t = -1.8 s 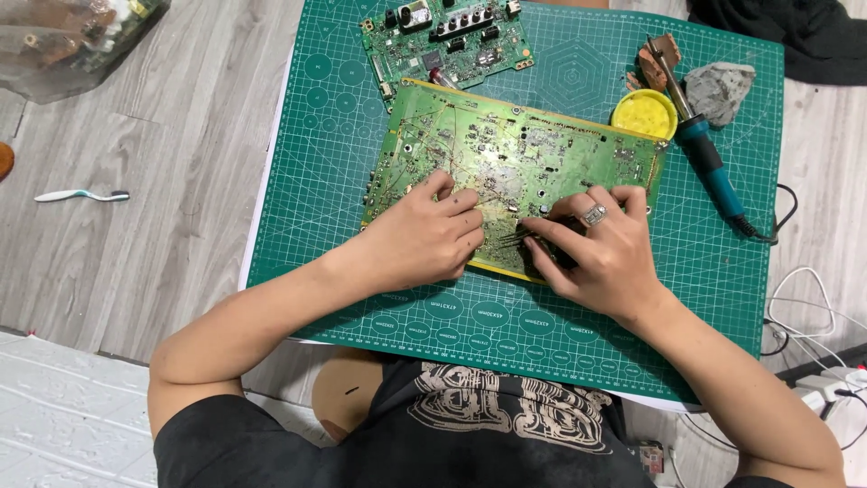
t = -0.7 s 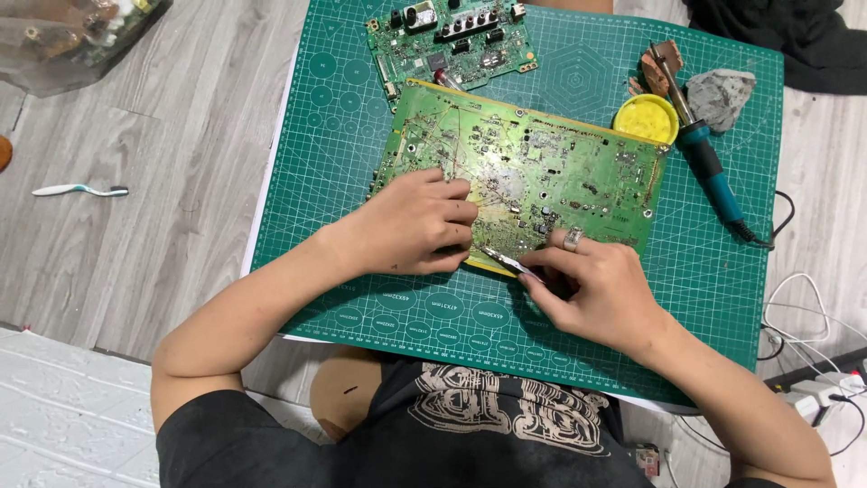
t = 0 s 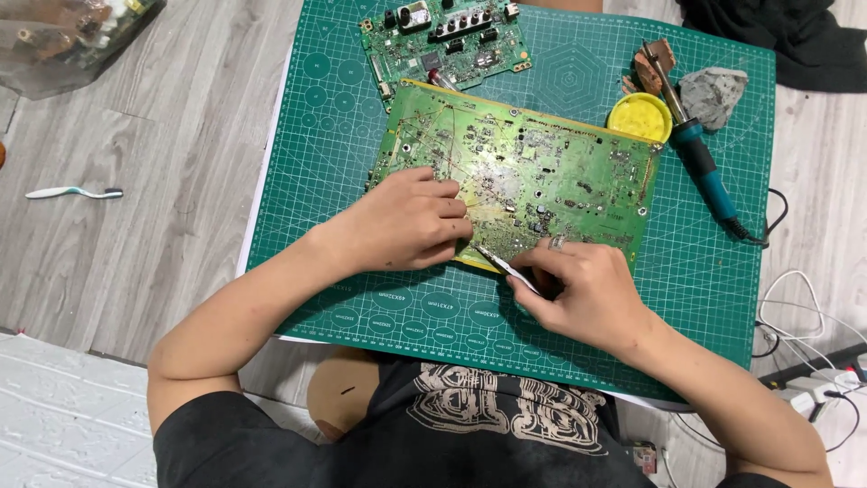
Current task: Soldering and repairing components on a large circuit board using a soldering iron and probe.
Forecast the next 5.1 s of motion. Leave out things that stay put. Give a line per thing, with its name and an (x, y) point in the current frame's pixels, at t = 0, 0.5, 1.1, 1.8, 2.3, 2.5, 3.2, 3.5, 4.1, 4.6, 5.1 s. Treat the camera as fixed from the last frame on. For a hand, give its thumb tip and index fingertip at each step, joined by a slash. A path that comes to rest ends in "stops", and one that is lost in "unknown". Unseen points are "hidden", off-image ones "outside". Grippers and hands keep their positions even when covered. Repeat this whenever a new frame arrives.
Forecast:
metal tweezers: (512, 272) (507, 266) (530, 258) (530, 245) (524, 244) (528, 244) (537, 237) (536, 239) (535, 230) (538, 227) (538, 223)
left hand: (461, 237)/(450, 232) (467, 241)/(454, 233) (470, 233)/(458, 226) (471, 237)/(463, 229) (469, 239)/(460, 231) (468, 234)/(463, 222) (472, 242)/(466, 229) (475, 242)/(472, 234) (485, 234)/(476, 227) (490, 240)/(479, 237) (494, 243)/(482, 240)
right hand: (516, 276)/(518, 269) (516, 266)/(515, 264) (527, 259)/(534, 257) (531, 247)/(535, 244) (530, 249)/(531, 245) (531, 247)/(541, 244) (540, 246)/(548, 240) (542, 245)/(547, 240) (539, 240)/(549, 235) (541, 238)/(548, 233) (542, 233)/(551, 230)

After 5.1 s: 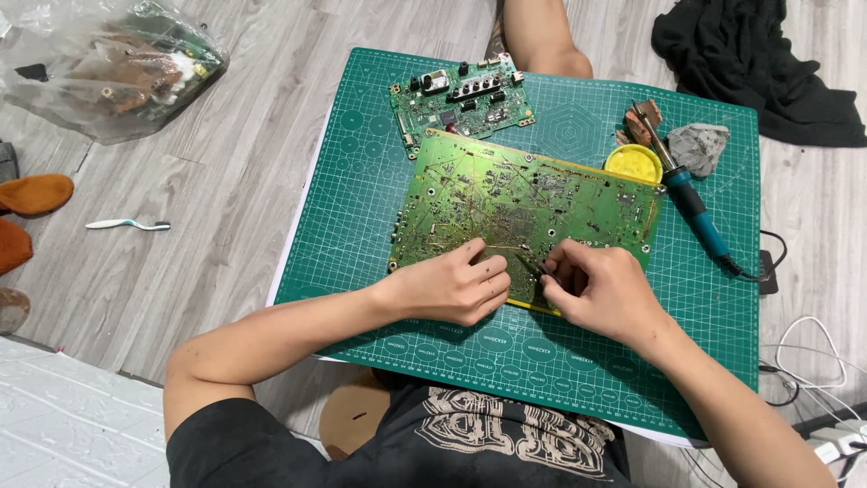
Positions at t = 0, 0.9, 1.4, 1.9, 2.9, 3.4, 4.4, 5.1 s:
large green circuit board: (526, 226) (532, 222) (533, 221) (534, 222) (536, 220) (535, 220) (574, 245) (574, 245)
metal tweezers: (543, 271) (543, 266) (545, 264) (552, 266) (558, 256) (563, 241) (599, 277) (599, 277)
left hand: (504, 284)/(493, 283) (506, 274)/(494, 274) (507, 269)/(495, 275) (513, 274)/(506, 275) (515, 272)/(509, 266) (517, 273)/(513, 270) (386, 315)/(424, 311) (521, 344)/(562, 327)
right hand: (547, 280)/(555, 277) (550, 278)/(560, 274) (550, 274)/(559, 272) (551, 272)/(561, 267) (555, 263)/(566, 259) (559, 251)/(570, 241) unknown

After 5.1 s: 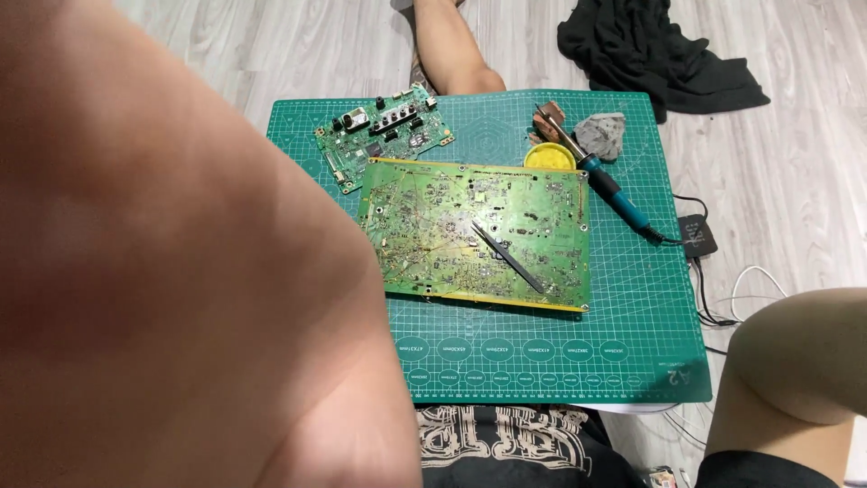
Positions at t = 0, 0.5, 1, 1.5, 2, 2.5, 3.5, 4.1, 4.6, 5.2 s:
large green circuit board: (474, 233) (474, 233) (457, 227) (461, 230) stops
metal tweezers: (508, 258) (508, 258) (483, 247) (475, 246) (471, 249) (472, 245) (476, 238) (478, 237) (474, 243) (474, 245)
left hand: (437, 335)/(457, 311) (308, 257)/(287, 213) (451, 274)/(443, 269) (445, 272)/(441, 275) (452, 275)/(447, 281) (454, 278)/(450, 283) (462, 278)/(464, 278) (464, 278)/(471, 273) (468, 290)/(468, 286) (464, 292)/(465, 293)

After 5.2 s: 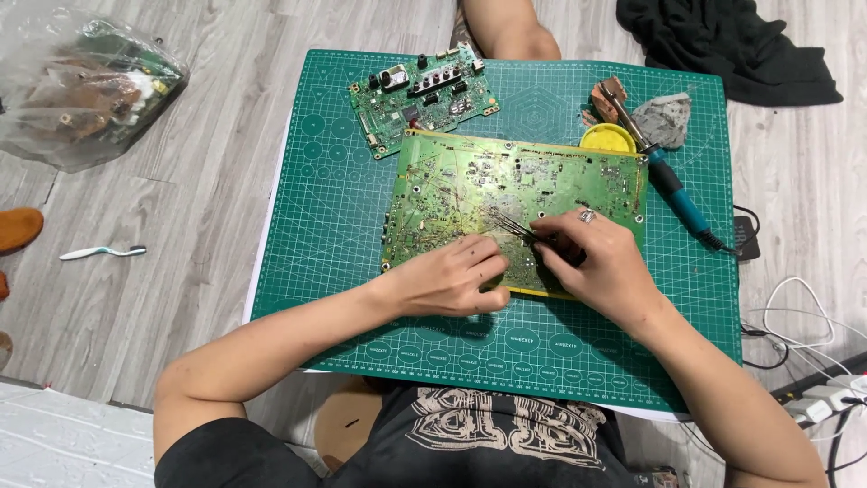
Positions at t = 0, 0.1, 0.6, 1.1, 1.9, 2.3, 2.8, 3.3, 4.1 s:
metal tweezers: (528, 236) (528, 235) (529, 235) (530, 236) (518, 284) stops
left hand: (504, 282)/(505, 283) (507, 278)/(507, 278) (515, 285)/(521, 282) (513, 281)/(508, 274) (489, 266)/(477, 269) (491, 267)/(477, 274) (493, 267)/(478, 275) (492, 265)/(479, 271) (494, 271)/(480, 276)
right hand: (545, 246)/(533, 228) (544, 246)/(534, 227) (545, 245)/(535, 228) (546, 248)/(536, 231) (532, 279)/(529, 281) (531, 281)/(531, 284) (531, 284)/(536, 283) stops

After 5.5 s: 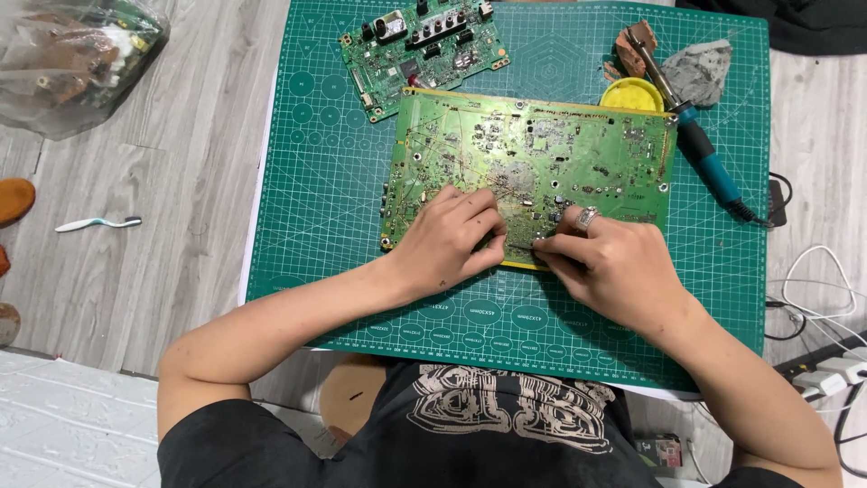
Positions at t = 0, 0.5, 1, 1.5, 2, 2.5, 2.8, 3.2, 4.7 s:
large green circuit board: (528, 183) (528, 184) (528, 184) (529, 176) (534, 164) (540, 157) stops
metal tweezers: (531, 248) (529, 240) (530, 240) (526, 238) (524, 227) (524, 223) (523, 222) (531, 208) (538, 223)
left hand: (505, 228)/(492, 234) (501, 230)/(485, 230) (503, 231)/(486, 232) (501, 228)/(486, 231) (504, 223)/(493, 223) (509, 212)/(499, 213) (507, 212)/(501, 211) (506, 214)/(504, 211) (474, 184)/(486, 162)
right hand: (551, 248)/(549, 256) (543, 240)/(544, 241) (543, 243)/(544, 240) (540, 237)/(550, 244) (527, 218)/(542, 227) (530, 217)/(539, 226) (531, 221)/(536, 226) (542, 202)/(545, 209) (540, 217)/(546, 217)

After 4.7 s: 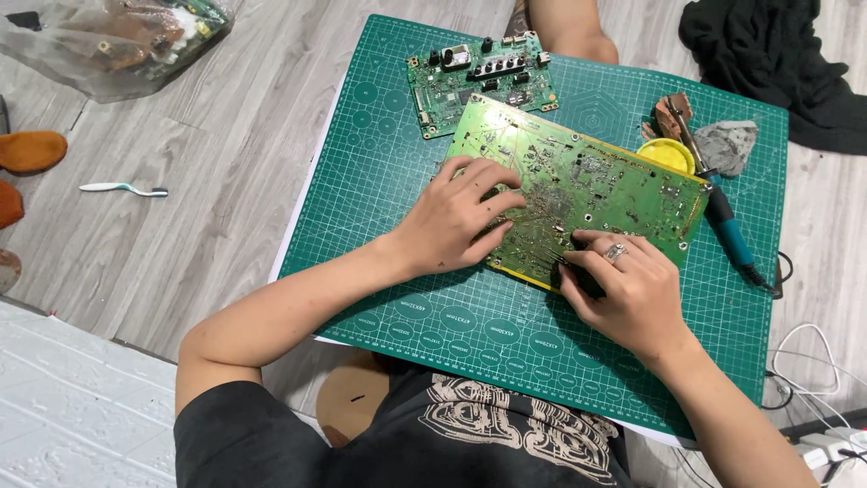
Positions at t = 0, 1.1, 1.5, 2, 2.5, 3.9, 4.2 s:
left hand: (509, 218)/(524, 199) (528, 230)/(520, 229) (517, 216)/(512, 212) (521, 222)/(515, 218) (522, 224)/(515, 217) (227, 156)/(214, 140) (232, 146)/(196, 89)
right hand: (566, 257)/(571, 257) (560, 255)/(565, 258) (559, 262)/(561, 261) (557, 256)/(562, 257) (562, 255)/(567, 254) (603, 244)/(603, 229) (631, 254)/(639, 239)

